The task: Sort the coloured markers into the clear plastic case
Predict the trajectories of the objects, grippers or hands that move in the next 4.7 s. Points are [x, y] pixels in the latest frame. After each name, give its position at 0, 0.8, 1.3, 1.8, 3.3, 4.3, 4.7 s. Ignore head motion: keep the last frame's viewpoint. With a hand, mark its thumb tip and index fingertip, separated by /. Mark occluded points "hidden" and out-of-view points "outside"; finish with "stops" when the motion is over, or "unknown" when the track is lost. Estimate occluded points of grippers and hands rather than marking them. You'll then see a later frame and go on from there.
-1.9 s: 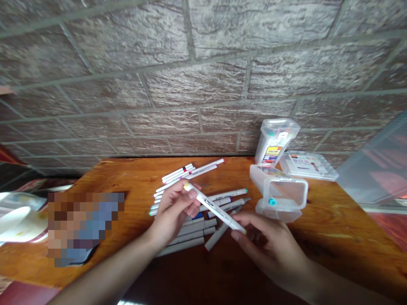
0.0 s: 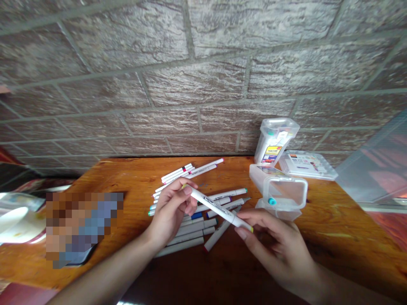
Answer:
white marker with yellow ends: [218, 208] [221, 208] [221, 210] [221, 210] [343, 225] [281, 198] [278, 197]
left hand: [193, 187]/[196, 189] [190, 190]/[197, 190] [189, 191]/[196, 191] [189, 192]/[196, 192] [228, 207]/[230, 204] [273, 215]/[278, 173] [273, 213]/[278, 174]
right hand: [242, 231]/[237, 220] [248, 231]/[243, 224] [248, 230]/[242, 224] [248, 230]/[242, 224] [382, 253]/[381, 243] [280, 207]/[279, 207] [276, 206]/[272, 202]

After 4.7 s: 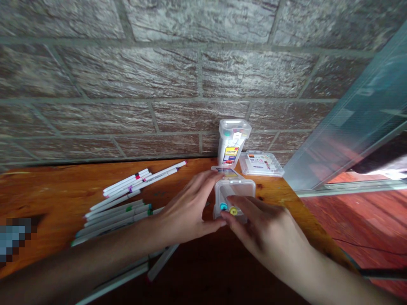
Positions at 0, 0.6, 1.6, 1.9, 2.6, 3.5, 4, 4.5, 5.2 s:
white marker with green ends: [189, 200] [189, 200] [189, 200] [189, 200] [189, 200] [184, 192] [183, 185] [183, 223] [180, 227]
left hand: [226, 219]/[230, 176] [225, 217]/[229, 175] [213, 226]/[215, 170] [190, 214]/[191, 166] [160, 203]/[163, 209] [160, 195]/[165, 198] [146, 204]/[151, 197] [146, 219]/[157, 219] [152, 233]/[154, 228]
right hand: [227, 212]/[225, 207] [235, 216]/[228, 207] [246, 223]/[237, 211] [231, 240]/[218, 234] [180, 258]/[167, 270] [184, 253]/[173, 265] [180, 252]/[174, 221] [191, 229]/[186, 226] [189, 236]/[189, 230]

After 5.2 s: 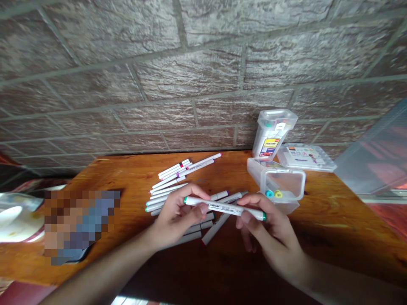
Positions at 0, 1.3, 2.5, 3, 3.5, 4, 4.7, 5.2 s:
left hand: [211, 205]/[209, 204] [210, 206]/[211, 207] [210, 212]/[209, 208] [208, 211]/[208, 204] [207, 206]/[208, 205] [204, 200]/[206, 207] [206, 210]/[208, 208] [206, 202]/[207, 201]

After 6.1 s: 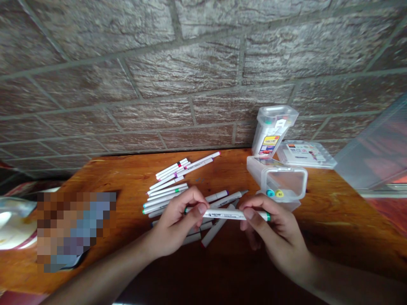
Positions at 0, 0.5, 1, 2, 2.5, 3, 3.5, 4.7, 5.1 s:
white marker with green ends: [227, 214] [225, 210] [226, 208] [227, 201] [227, 201] [227, 201] [227, 200] [228, 204] [228, 206]
left hand: [207, 204]/[204, 215] [206, 205]/[205, 207] [202, 203]/[205, 206] [197, 195]/[206, 192] [191, 193]/[204, 189] [188, 191]/[205, 189] [190, 193]/[205, 190] [207, 201]/[209, 200] [208, 203]/[209, 202]
right hand: [245, 207]/[242, 218] [242, 208]/[241, 211] [245, 208]/[243, 207] [257, 198]/[247, 198] [264, 196]/[249, 196] [267, 196]/[250, 195] [265, 194]/[248, 195] [246, 206]/[241, 201] [245, 206]/[242, 204]

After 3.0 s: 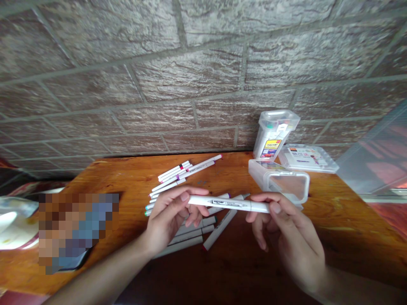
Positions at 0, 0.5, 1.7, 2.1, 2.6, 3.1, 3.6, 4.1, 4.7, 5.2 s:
left hand: [191, 194]/[208, 192] [193, 196]/[208, 193] [210, 204]/[212, 203] [211, 206]/[211, 205] [211, 204]/[210, 206] [208, 202]/[213, 202] [203, 200]/[212, 199] [199, 196]/[212, 196] [198, 190]/[213, 191] [195, 189]/[212, 190]
right hand: [269, 200]/[253, 199] [268, 198]/[251, 199] [248, 209]/[244, 205] [248, 209]/[245, 207] [247, 208]/[244, 206] [250, 206]/[245, 205] [253, 204]/[246, 204] [259, 201]/[247, 202] [267, 198]/[249, 199] [269, 198]/[250, 199]

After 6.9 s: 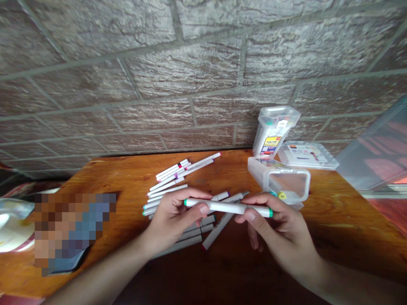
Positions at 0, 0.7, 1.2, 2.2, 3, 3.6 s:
left hand: [211, 206]/[213, 200] [208, 200]/[214, 198] [210, 205]/[213, 198] [208, 202]/[212, 196] [205, 202]/[211, 197] [201, 197]/[211, 193]
right hand: [243, 209]/[242, 207] [245, 204]/[241, 203] [243, 209]/[242, 205] [244, 208]/[241, 204] [248, 204]/[241, 204] [254, 202]/[243, 202]

